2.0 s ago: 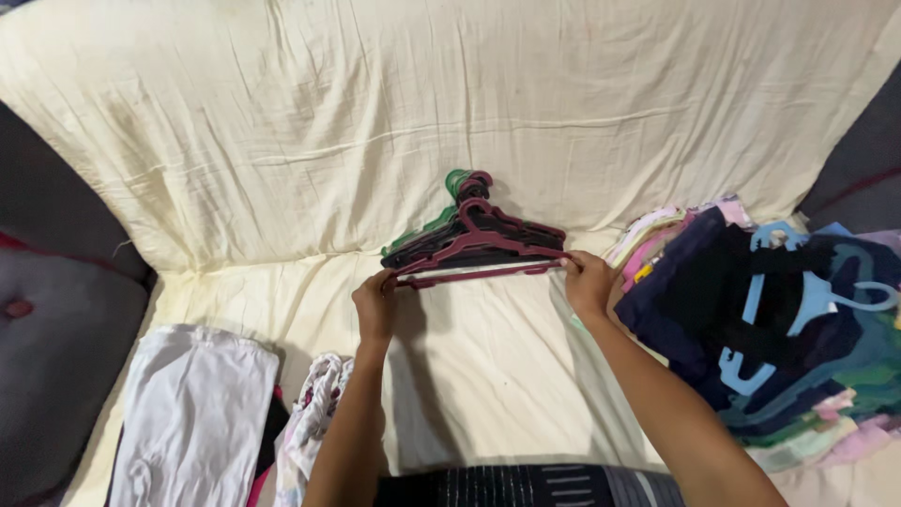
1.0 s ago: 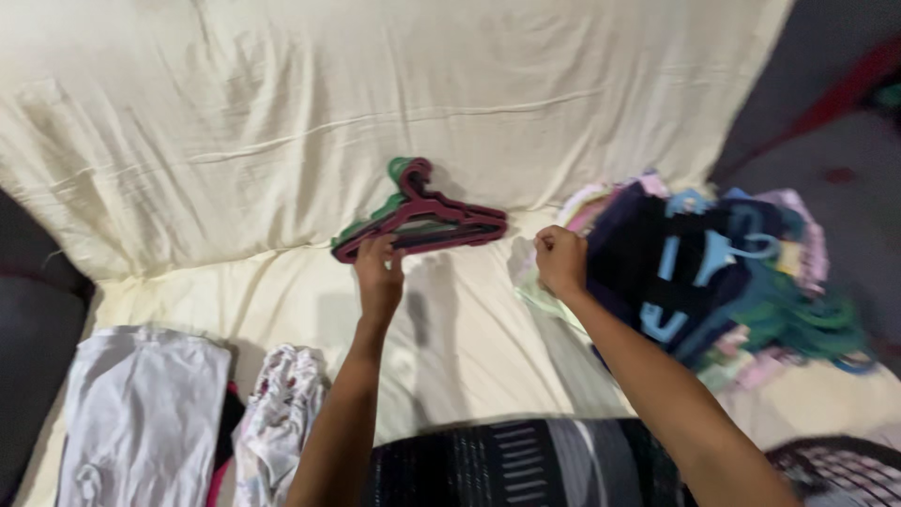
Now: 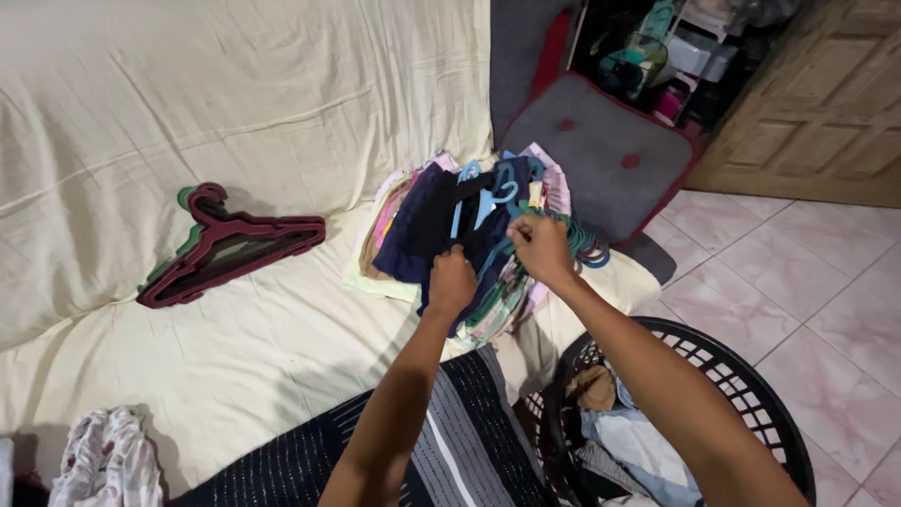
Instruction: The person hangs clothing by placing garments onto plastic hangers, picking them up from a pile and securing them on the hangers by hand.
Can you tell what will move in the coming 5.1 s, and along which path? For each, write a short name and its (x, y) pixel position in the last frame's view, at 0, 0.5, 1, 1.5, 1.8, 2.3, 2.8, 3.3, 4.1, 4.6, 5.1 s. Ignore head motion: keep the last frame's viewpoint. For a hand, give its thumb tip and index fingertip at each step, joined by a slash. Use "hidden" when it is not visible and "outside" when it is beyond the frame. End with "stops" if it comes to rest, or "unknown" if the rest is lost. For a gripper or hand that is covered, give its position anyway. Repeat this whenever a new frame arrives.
light blue plastic hanger: (474, 206) (454, 220) (423, 201) (419, 208) (411, 239) (391, 264) (398, 297) (380, 298) (391, 308) (363, 330) (391, 316)
small black tank top: (450, 214) (448, 232) (430, 241) (404, 270) (381, 306) (351, 335) (334, 344) (349, 332) (336, 362) (339, 365) (315, 354)
left hand: (469, 263)/(461, 249) (436, 262)/(432, 248) (399, 257)/(396, 247) (379, 285)/(385, 277) (353, 335)/(359, 322) (300, 371)/(302, 357) (259, 355)/(255, 345) (335, 316)/(320, 308) (287, 316)/(286, 326) (309, 317)/(302, 318) (246, 320)/(259, 310)
right hand: (510, 230)/(511, 228) (476, 220)/(479, 220) (466, 275)/(464, 262) (413, 200)/(424, 214) (407, 234)/(411, 248) (397, 234)/(393, 251) (370, 262)/(391, 277) (378, 253)/(390, 273) (379, 266)/(386, 286) (352, 297)/(353, 309) (372, 281)/(390, 303)

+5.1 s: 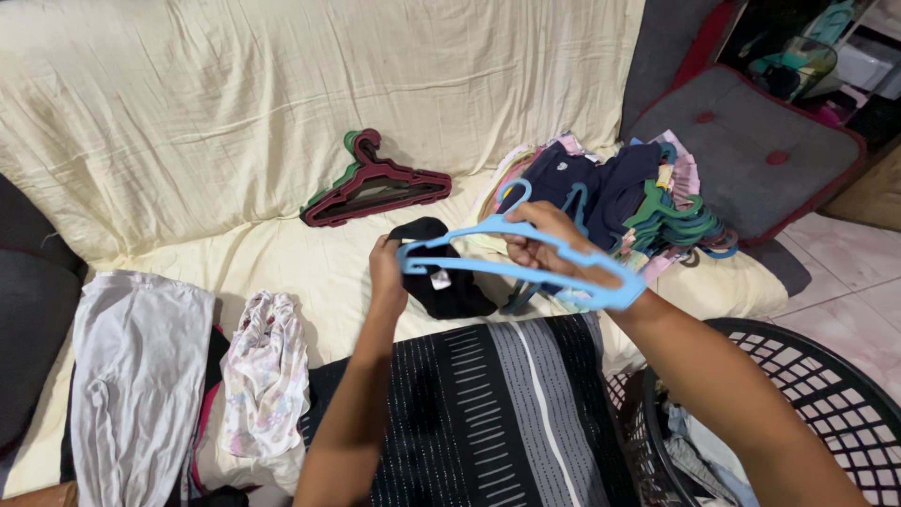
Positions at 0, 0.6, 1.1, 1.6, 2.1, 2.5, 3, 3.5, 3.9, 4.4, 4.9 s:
light blue plastic hanger: (518, 249) (454, 278) (470, 180) (453, 257) (430, 277) (405, 202) (336, 171) (318, 180) (277, 275) (282, 255) (337, 194)
small black tank top: (442, 276) (442, 288) (432, 275) (413, 287) (384, 291) (369, 273) (375, 255) (304, 259) (268, 347) (272, 358) (258, 350)
left hand: (397, 235)/(407, 231) (417, 244)/(425, 232) (404, 229)/(400, 216) (387, 246)/(371, 213) (335, 258)/(331, 212) (312, 219)/(285, 196) (361, 237)/(290, 205) (284, 300)/(255, 274) (249, 387)/(210, 359) (249, 339)/(203, 329) (306, 245)/(307, 241)
right hand: (511, 213)/(523, 234) (462, 243)/(465, 261) (423, 230)/(430, 167) (425, 272)/(433, 225) (400, 269)/(408, 239) (401, 217)/(419, 181) (327, 197)/(343, 163) (292, 178)/(317, 146) (252, 270)/(257, 243) (267, 238)/(258, 218) (340, 191)/(333, 175)

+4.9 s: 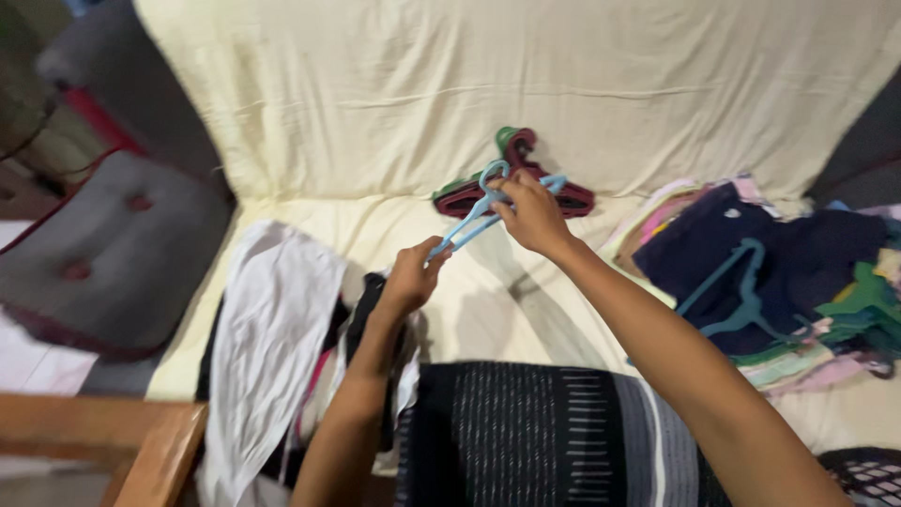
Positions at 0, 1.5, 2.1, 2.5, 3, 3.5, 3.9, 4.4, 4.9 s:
light blue plastic hanger: (493, 208) (512, 205) (509, 205) (509, 200) stops
dark teal-blue plastic hanger: (735, 303) (735, 303) (735, 303) (735, 303) (735, 303) (703, 308) (724, 300) (639, 245) (517, 217)
left hand: (447, 253)/(447, 248) (465, 227)/(442, 189) (460, 220)/(442, 189) (464, 221)/(441, 176) (526, 221)/(505, 170) (670, 347)/(666, 301) (660, 338)/(674, 305) (566, 268)/(586, 256) (454, 230)/(468, 220)
right hand: (495, 206)/(492, 188) (551, 211)/(582, 192) (546, 225)/(577, 188) (547, 228)/(583, 182) (598, 247)/(619, 207) (726, 292)/(724, 278) (808, 289)/(796, 271) (700, 270)/(702, 239) (598, 221)/(599, 215)

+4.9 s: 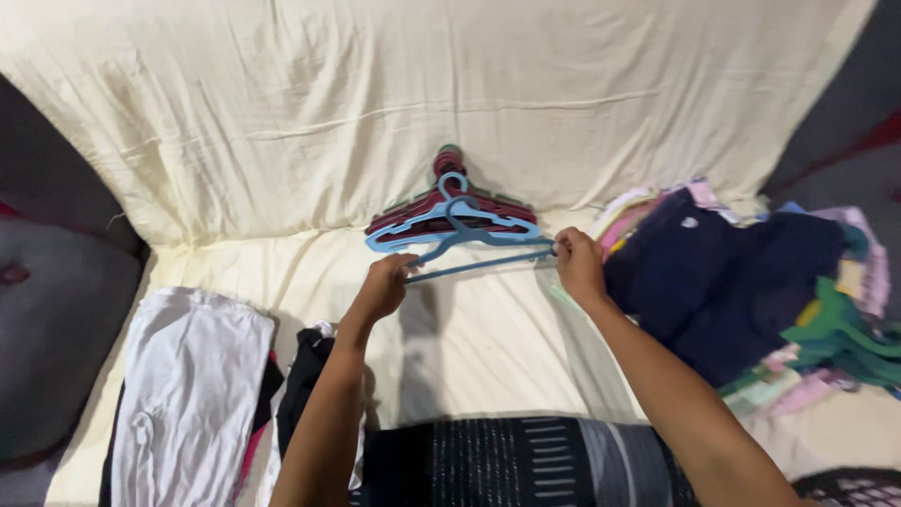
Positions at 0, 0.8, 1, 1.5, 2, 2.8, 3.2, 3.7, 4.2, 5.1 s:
dark teal-blue plastic hanger: (472, 246) (468, 224) (467, 226) stops
navy blue shirt: (721, 289) (721, 289) (721, 289) (721, 289) (721, 289) (696, 268) (660, 261) (518, 364) (523, 366) (519, 343)
green plastic hanger: (828, 321) (828, 321) (828, 321) (828, 321) (828, 321) (728, 236) (659, 247) (553, 352) (536, 360) (536, 345)
left hand: (402, 269)/(417, 256) (400, 246)/(404, 229) (404, 245)/(405, 223) (521, 269)/(525, 251) (691, 343)/(704, 327) (694, 319)/(689, 316) (661, 369)/(640, 343) (469, 386)/(447, 360) (430, 391)/(431, 385) (422, 368)/(431, 360)
right hand: (558, 244)/(559, 238) (546, 238)/(543, 228) (545, 243)/(543, 228) (619, 269)/(621, 266) (745, 331)/(745, 325) (763, 334)/(771, 320) (637, 318)/(644, 317) (620, 392)/(613, 364) (607, 381)/(609, 366) (608, 375)/(608, 362)

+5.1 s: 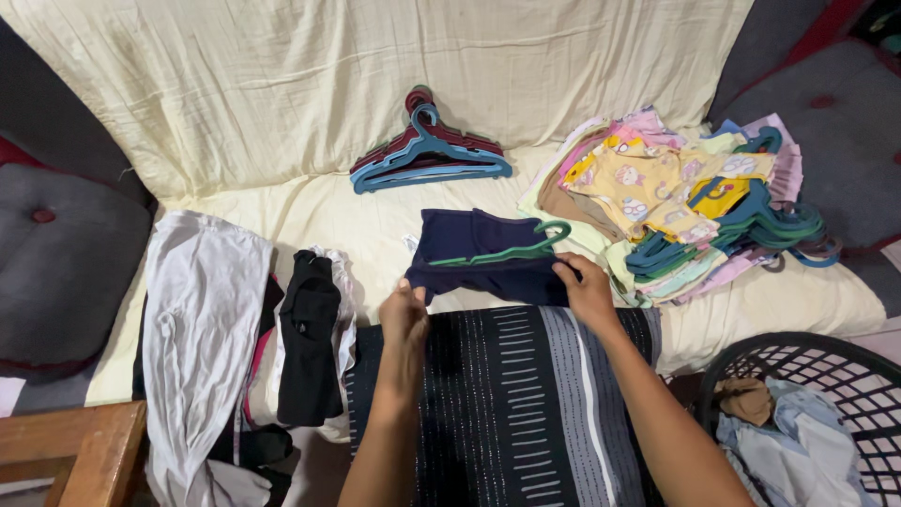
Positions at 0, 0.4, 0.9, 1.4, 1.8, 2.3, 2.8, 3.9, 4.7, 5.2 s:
green plastic hanger: (500, 255) (493, 264) (498, 264) (498, 264) (508, 272) (505, 283) (516, 271) (513, 253) (528, 259) (521, 261)
left hand: (402, 283)/(410, 279) (405, 280)/(417, 278) (411, 283)/(424, 276) (407, 279)/(410, 266) (440, 280)/(441, 271) (447, 291)/(453, 272) (457, 285)/(446, 261) (432, 274)/(438, 261) (449, 270)/(447, 257) (419, 278)/(430, 274)
right hand: (556, 266)/(557, 259) (548, 274)/(550, 266) (553, 275)/(556, 270) (560, 277)/(561, 270) (567, 281)/(568, 269) (554, 297)/(544, 279) (570, 279)/(565, 270) (566, 239)/(558, 238) (546, 259)/(550, 247) (552, 248)/(553, 250)

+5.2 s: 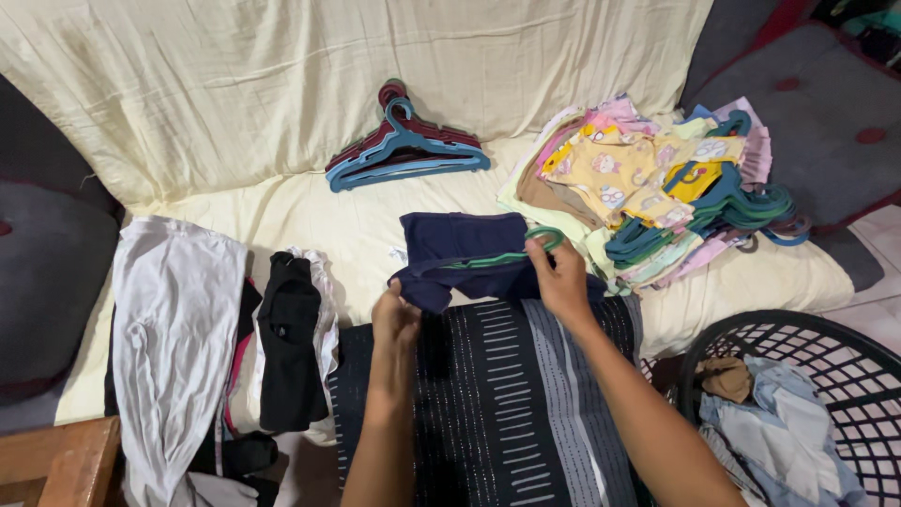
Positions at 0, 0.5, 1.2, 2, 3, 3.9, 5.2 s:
navy blue shirt: (476, 259) (475, 256) (469, 258) (485, 265) (461, 268) (461, 268) (452, 272)
green plastic hanger: (500, 258) (506, 252) (481, 257) (467, 242) (452, 206) (407, 162) (384, 142)
left hand: (399, 279)/(410, 274) (404, 258)/(412, 264) (385, 249)/(385, 270) (467, 278)/(445, 250) (387, 238)/(397, 236) (346, 217)/(368, 217) (424, 253)/(416, 259)
right hand: (530, 243)/(532, 245) (539, 238)/(541, 243) (540, 245)/(543, 249) (532, 224)/(531, 226) (494, 262)/(493, 237) (426, 147)/(399, 136) (442, 233)/(443, 228)

